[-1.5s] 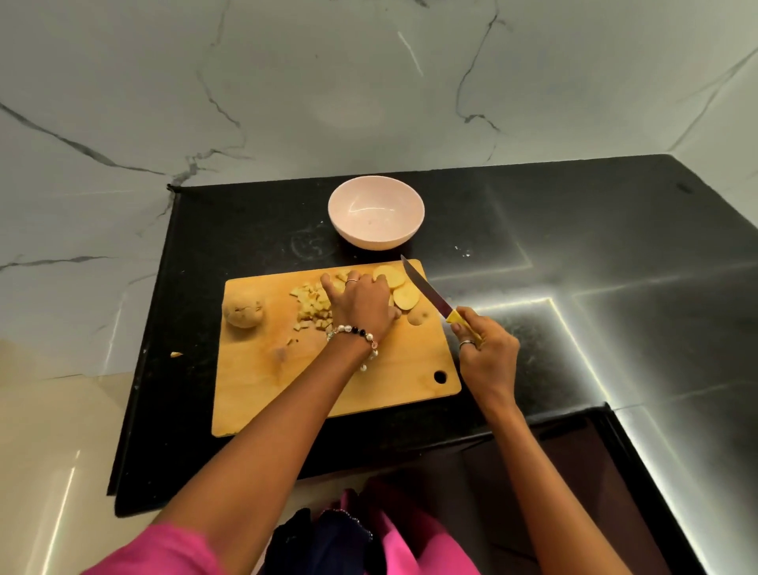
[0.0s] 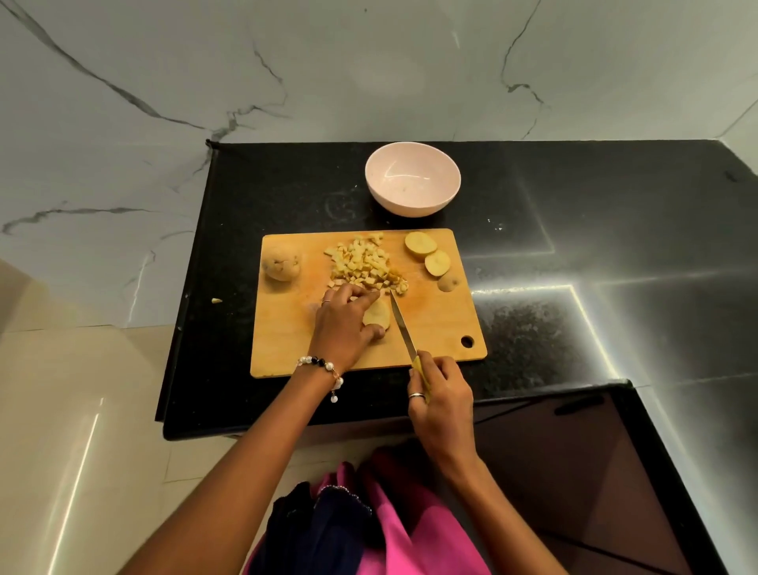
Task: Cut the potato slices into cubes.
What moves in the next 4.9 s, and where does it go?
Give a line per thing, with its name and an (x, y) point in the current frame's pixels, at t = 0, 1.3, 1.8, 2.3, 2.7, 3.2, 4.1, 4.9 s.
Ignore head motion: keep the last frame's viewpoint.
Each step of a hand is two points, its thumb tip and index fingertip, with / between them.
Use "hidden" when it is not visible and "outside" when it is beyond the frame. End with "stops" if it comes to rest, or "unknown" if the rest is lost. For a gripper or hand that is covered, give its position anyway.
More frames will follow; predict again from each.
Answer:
yellow-handled knife: (407, 340) (395, 346) (396, 336) (384, 321) (397, 355) (382, 322) (388, 332) (381, 343)
left hand: (384, 324)/(375, 287) (383, 326)/(372, 294) (381, 332)/(370, 288) (379, 329)/(368, 285) (378, 330)/(365, 285) (376, 328)/(362, 279) (371, 328)/(357, 273) (367, 320)/(339, 271)
right hand: (412, 373)/(414, 352) (406, 418)/(415, 376) (403, 370)/(409, 341) (395, 358)/(399, 324) (406, 412)/(413, 377) (392, 359)/(396, 318) (397, 365)/(401, 322) (398, 423)/(399, 379)

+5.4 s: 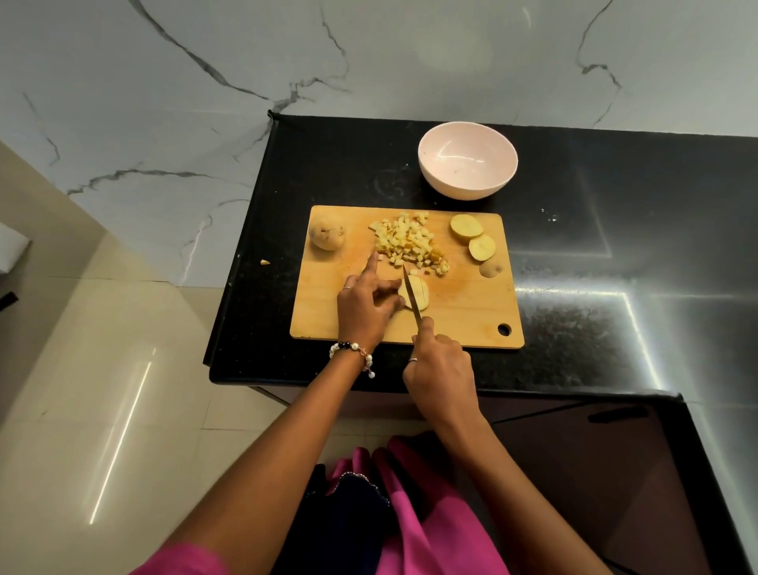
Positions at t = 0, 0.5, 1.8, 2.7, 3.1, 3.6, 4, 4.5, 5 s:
yellow-handled knife: (416, 308) (407, 301) (433, 303) (420, 301) (427, 321) (421, 311) (411, 302) (434, 293) (438, 299)
round potato slice: (413, 293) (415, 292) (406, 293) (402, 294) (403, 296) (399, 295) stops
left hand: (404, 294)/(370, 247) (401, 292)/(371, 251) (410, 304)/(403, 261) (413, 305)/(399, 272) (412, 305)/(397, 274) (406, 305)/(396, 270) (406, 303)/(375, 244) stops
right hand: (421, 344)/(428, 304) (414, 344)/(422, 309) (439, 327)/(441, 300) (431, 358)/(435, 316) (446, 400)/(446, 354) (433, 347)/(435, 311) (424, 344)/(428, 301) (457, 335)/(453, 295) (447, 328)/(448, 301)

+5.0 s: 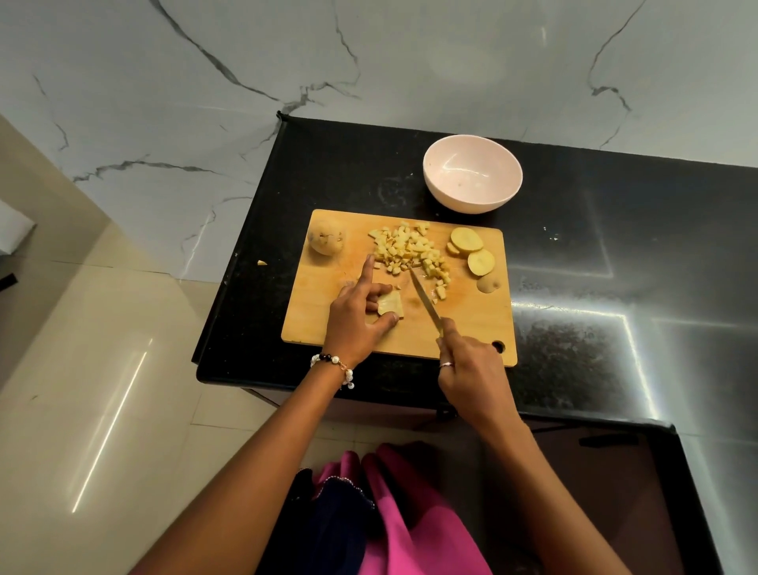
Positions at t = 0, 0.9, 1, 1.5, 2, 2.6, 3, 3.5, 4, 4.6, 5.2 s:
yellow-handled knife: (432, 312) (399, 313) (403, 327) (426, 308) (401, 322) (408, 328) (405, 322) (392, 320) (407, 318) (392, 321) (387, 317)
left hand: (396, 315)/(367, 252) (396, 313)/(365, 257) (396, 312)/(365, 257) (394, 314)/(363, 254) (386, 311)/(365, 263) (387, 310)/(367, 264) (383, 315)/(363, 261) (384, 309)/(369, 262) (386, 309)/(372, 261) (380, 309)/(360, 261) (379, 308)/(361, 261)
right hand: (440, 341)/(442, 315) (408, 363)/(420, 319) (414, 407)/(417, 357) (433, 350)/(438, 319) (409, 357)/(417, 317) (424, 405)/(427, 358) (414, 355)/(419, 318) (398, 364)/(406, 322) (415, 363)/(422, 318) (397, 353)/(406, 316) (399, 393)/(403, 345)

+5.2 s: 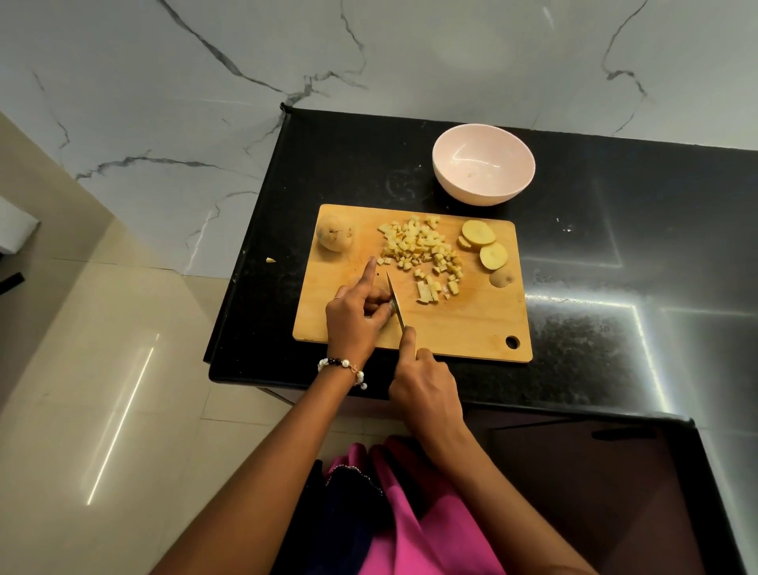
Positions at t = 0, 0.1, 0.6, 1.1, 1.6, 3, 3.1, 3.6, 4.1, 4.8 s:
yellow-handled knife: (399, 314) (402, 323) (419, 312) (401, 322) (431, 277) (530, 246) (531, 247) (515, 247) (435, 305) (421, 305)
stacked round potato slices: (477, 234) (477, 234) (477, 234) (477, 234) (477, 234) (483, 233) (482, 231) (457, 232) (409, 297) (406, 297)
left hand: (391, 305)/(371, 257) (392, 304)/(370, 255) (392, 303)/(373, 255) (350, 285)/(357, 263) (356, 285)/(362, 269) (481, 246)/(493, 210) (481, 246)/(494, 210) (462, 254)/(468, 205) (409, 317)/(412, 258) (414, 313)/(395, 252)
right hand: (413, 391)/(415, 342) (414, 409)/(416, 358) (431, 370)/(434, 325) (429, 394)/(421, 342) (467, 322)/(455, 287) (539, 271)/(526, 274) (540, 272)/(527, 277) (523, 271)/(511, 270) (441, 336)/(448, 315) (432, 368)/(437, 328)

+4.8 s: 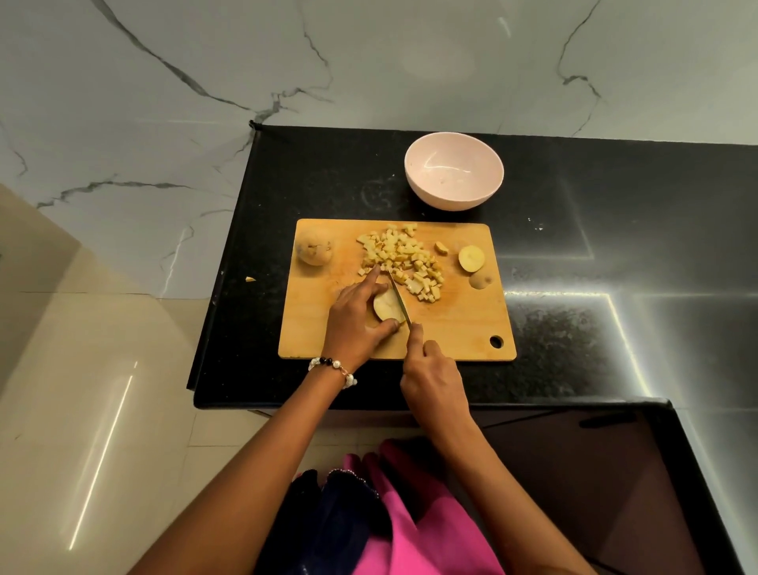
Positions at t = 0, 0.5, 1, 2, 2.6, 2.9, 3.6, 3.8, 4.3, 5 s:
yellow-handled knife: (405, 313) (411, 330) (404, 320) (408, 334) (401, 317) (402, 320) (411, 340) (406, 321) (408, 336) (404, 323)
left hand: (399, 321)/(376, 262) (398, 321)/(374, 263) (397, 320)/(374, 262) (396, 319)/(375, 263) (389, 318)/(371, 266) (390, 316)/(372, 266) (389, 318)/(370, 268) (390, 317)/(368, 266) (390, 316)/(369, 256) (391, 320)/(352, 256)
right hand: (422, 374)/(423, 334) (416, 377)/(424, 348) (411, 367)/(415, 337) (433, 404)/(427, 357) (412, 358)/(413, 321) (413, 356)/(415, 317) (425, 407)/(426, 367) (417, 361)/(417, 327) (418, 368)/(418, 336) (412, 351)/(415, 326)

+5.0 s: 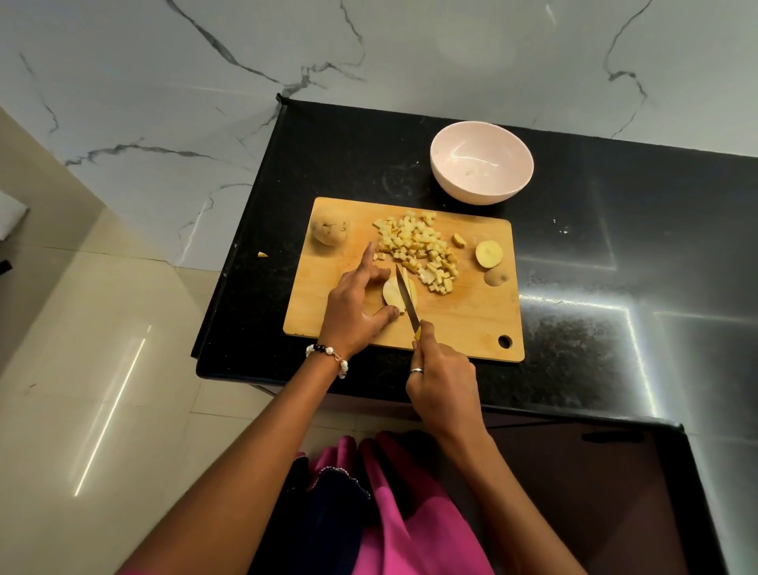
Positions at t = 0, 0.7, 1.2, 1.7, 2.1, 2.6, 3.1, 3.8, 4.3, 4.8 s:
yellow-handled knife: (412, 314) (404, 326) (406, 318) (421, 321) (405, 314) (397, 310) (403, 319) (409, 335) (398, 315) (389, 299)
left hand: (399, 310)/(367, 241) (393, 302)/(360, 244) (395, 304)/(360, 242) (390, 303)/(360, 237) (394, 303)/(353, 237) (393, 300)/(343, 240) (393, 302)/(342, 239) (373, 294)/(348, 233) (383, 300)/(347, 238) (388, 296)/(345, 246)
right hand: (418, 344)/(423, 319) (419, 404)/(420, 359) (412, 353)/(420, 315) (423, 353)/(430, 325) (409, 341)/(417, 311) (410, 381)/(414, 332) (406, 358)/(415, 324) (413, 364)/(417, 338) (403, 341)/(412, 308) (394, 340)/(403, 296)

